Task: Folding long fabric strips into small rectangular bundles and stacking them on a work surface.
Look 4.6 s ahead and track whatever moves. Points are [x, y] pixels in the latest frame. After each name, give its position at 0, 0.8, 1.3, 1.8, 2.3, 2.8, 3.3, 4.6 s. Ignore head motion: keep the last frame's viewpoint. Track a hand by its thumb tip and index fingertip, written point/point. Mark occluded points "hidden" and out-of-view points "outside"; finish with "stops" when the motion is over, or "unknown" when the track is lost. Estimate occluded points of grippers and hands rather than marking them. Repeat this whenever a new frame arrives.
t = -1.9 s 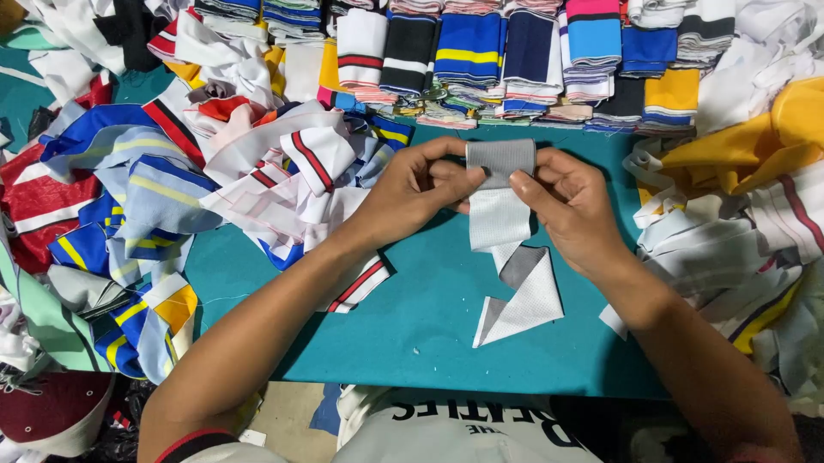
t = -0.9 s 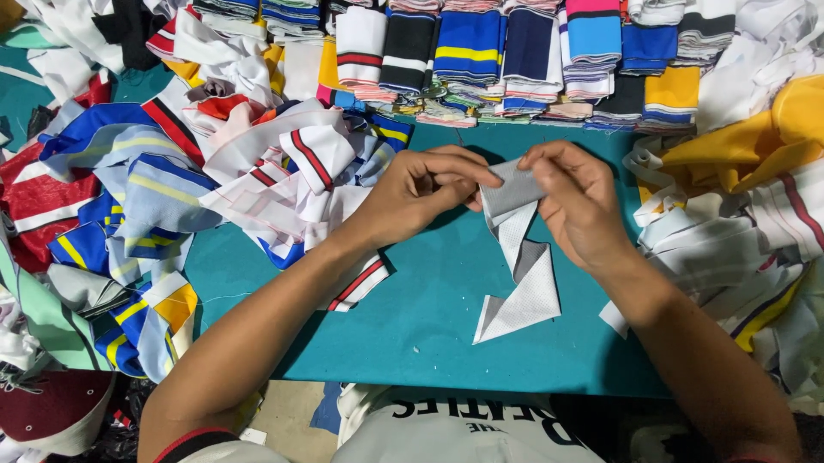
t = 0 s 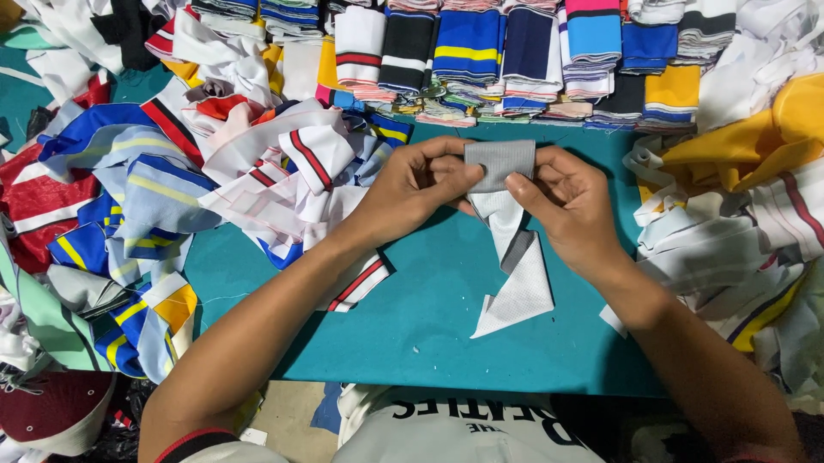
grey and white ribbed fabric strip: [501, 195] [505, 188] [501, 188] [499, 186] [501, 200] [484, 179] [473, 181] [500, 185]
left hand: [482, 172]/[492, 153] [492, 189]/[496, 165] [485, 182]/[490, 157] [472, 170]/[481, 148] [474, 174]/[484, 151] [467, 161]/[476, 150] [450, 140]/[461, 130] [486, 184]/[494, 167]
right hand: [506, 177]/[504, 164] [512, 167]/[509, 156] [508, 164]/[504, 151] [507, 168]/[503, 150] [530, 174]/[513, 162] [486, 220]/[513, 137] [488, 281]/[458, 255] [515, 168]/[514, 154]

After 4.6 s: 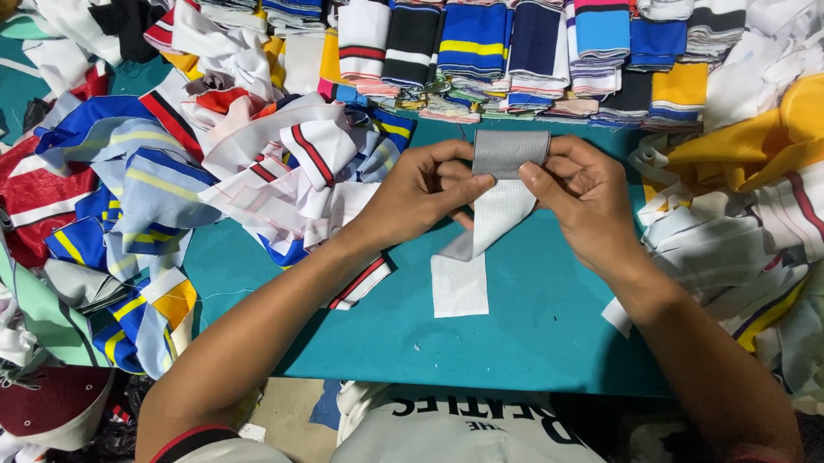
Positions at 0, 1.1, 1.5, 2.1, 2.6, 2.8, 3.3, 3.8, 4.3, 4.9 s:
left hand: [491, 182]/[498, 165] [491, 192]/[503, 160] [488, 184]/[497, 153] [482, 177]/[491, 152] [473, 165]/[497, 154] [493, 192]/[501, 141] [481, 176]/[491, 155] [489, 188]/[498, 158] [469, 165]/[492, 156] [487, 186]/[496, 160]
right hand: [520, 165]/[519, 151] [529, 173]/[541, 139] [511, 175]/[508, 156] [520, 163]/[515, 140] [549, 161]/[523, 156] [520, 167]/[519, 152] [510, 167]/[508, 153] [522, 160]/[517, 144] [550, 155]/[525, 149] [520, 170]/[521, 127]

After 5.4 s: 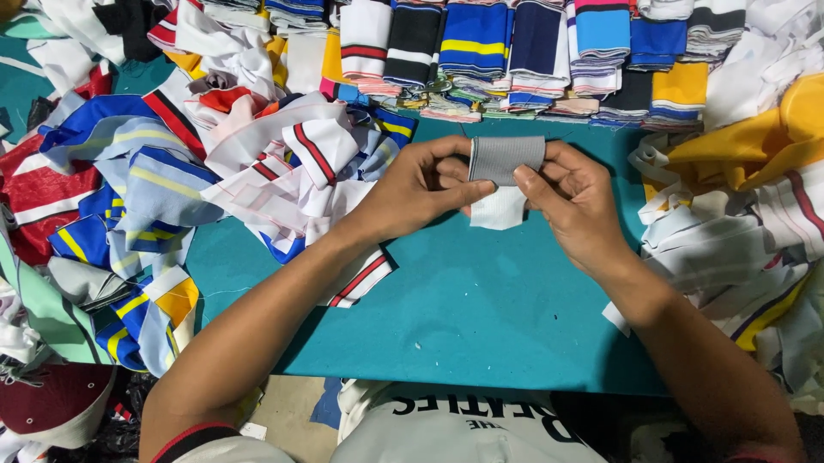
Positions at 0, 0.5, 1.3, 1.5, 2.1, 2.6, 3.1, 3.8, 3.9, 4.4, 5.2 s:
grey and white ribbed fabric strip: [505, 166] [502, 173] [506, 173] [504, 172] [510, 175] [510, 169] [504, 167] [555, 29] [554, 30] [543, 12] [550, 29]
white fabric strip with red stripe: [319, 149] [319, 149] [319, 149] [319, 149] [319, 149] [319, 149] [319, 149] [319, 149] [319, 149] [319, 149] [342, 135]
left hand: [489, 190]/[499, 160] [466, 165]/[490, 142] [488, 175]/[495, 145] [487, 173]/[496, 147] [488, 175]/[491, 152] [486, 172]/[492, 150] [485, 175]/[492, 155] [483, 194]/[490, 168] [484, 194]/[490, 167] [485, 195]/[491, 179] [334, 115]/[333, 96]
right hand: [510, 164]/[506, 153] [552, 155]/[518, 146] [515, 171]/[519, 153] [508, 169]/[515, 150] [526, 161]/[524, 152] [517, 164]/[518, 151] [508, 167]/[508, 148] [549, 10]/outside [547, 13]/[591, 14] [497, 103]/[515, 36] [466, 191]/[470, 182]

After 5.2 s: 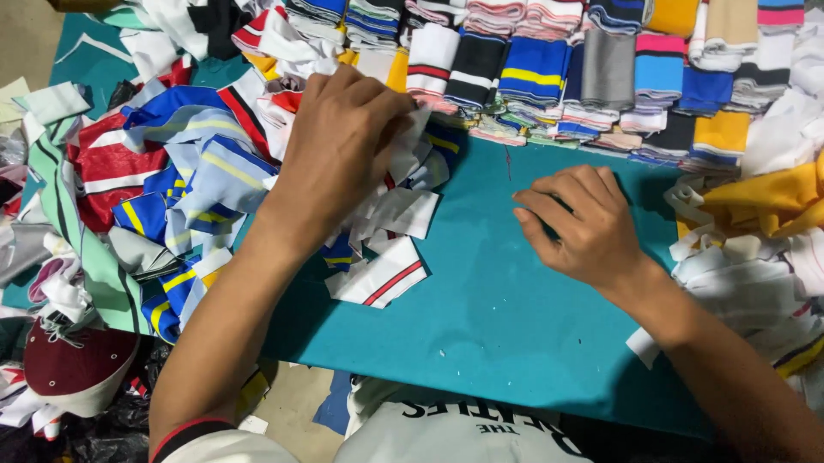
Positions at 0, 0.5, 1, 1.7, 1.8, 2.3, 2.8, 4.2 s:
white fabric strip with red stripe: [403, 144] [573, 196] [583, 185] [503, 255] [492, 266] [499, 283] [499, 288] [483, 266]
left hand: [406, 125]/[408, 108] [596, 166]/[602, 175] [540, 205]/[490, 207] [512, 154]/[535, 156] [522, 154]/[549, 170] [557, 210]/[573, 206] [516, 243]/[519, 236] [552, 185]/[556, 162]
right hand: [514, 207]/[518, 201] [548, 225]/[562, 174] [678, 179]/[668, 184] [544, 285]/[531, 286] [513, 291]/[510, 296] [561, 270]/[554, 277] [554, 190]/[556, 173] [577, 178]/[574, 173]

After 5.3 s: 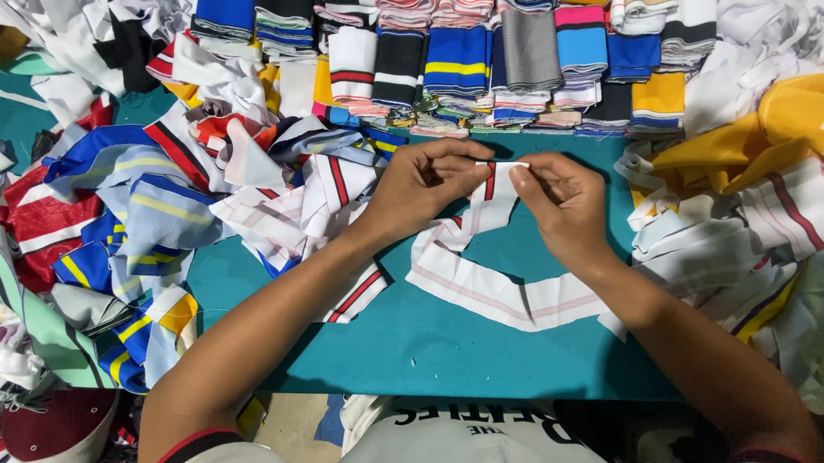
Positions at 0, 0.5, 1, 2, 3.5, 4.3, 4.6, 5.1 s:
left hand: [487, 177]/[492, 156] [490, 177]/[493, 164] [485, 170]/[485, 153] [486, 168]/[491, 154] [466, 170]/[487, 165] [476, 169]/[479, 152] [477, 171]/[480, 156] [484, 169]/[489, 160]
right hand: [515, 169]/[506, 167] [518, 165]/[509, 173] [503, 175]/[502, 171] [515, 169]/[510, 160] [532, 173]/[513, 175] [508, 181]/[506, 172] stops

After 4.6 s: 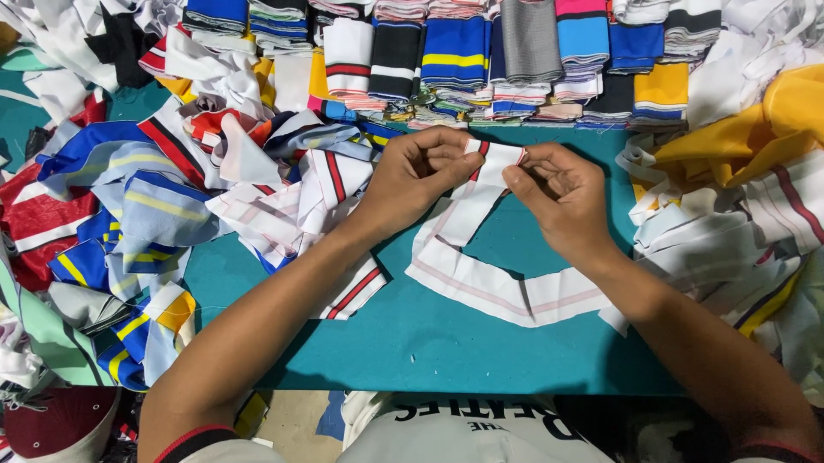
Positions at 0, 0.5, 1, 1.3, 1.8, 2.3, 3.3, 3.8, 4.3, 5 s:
white fabric strip with red stripe: [440, 260] [441, 260] [454, 257] [457, 258] [456, 261] [453, 259] [458, 259] stops
left hand: [476, 166]/[478, 151] [483, 163]/[488, 154] [486, 160]/[493, 152] [497, 175]/[496, 149] [490, 168]/[489, 154] [485, 178]/[489, 154] [477, 183]/[485, 157] [477, 173]/[479, 150] [474, 178]/[478, 167] [476, 175]/[480, 163]
right hand: [510, 169]/[509, 161] [509, 171]/[506, 158] [521, 159]/[516, 147] [522, 162]/[516, 148] [512, 157]/[504, 145] [508, 158]/[499, 152] [528, 172]/[502, 177] [498, 175]/[492, 168] [515, 161]/[501, 170] [508, 165]/[501, 156]

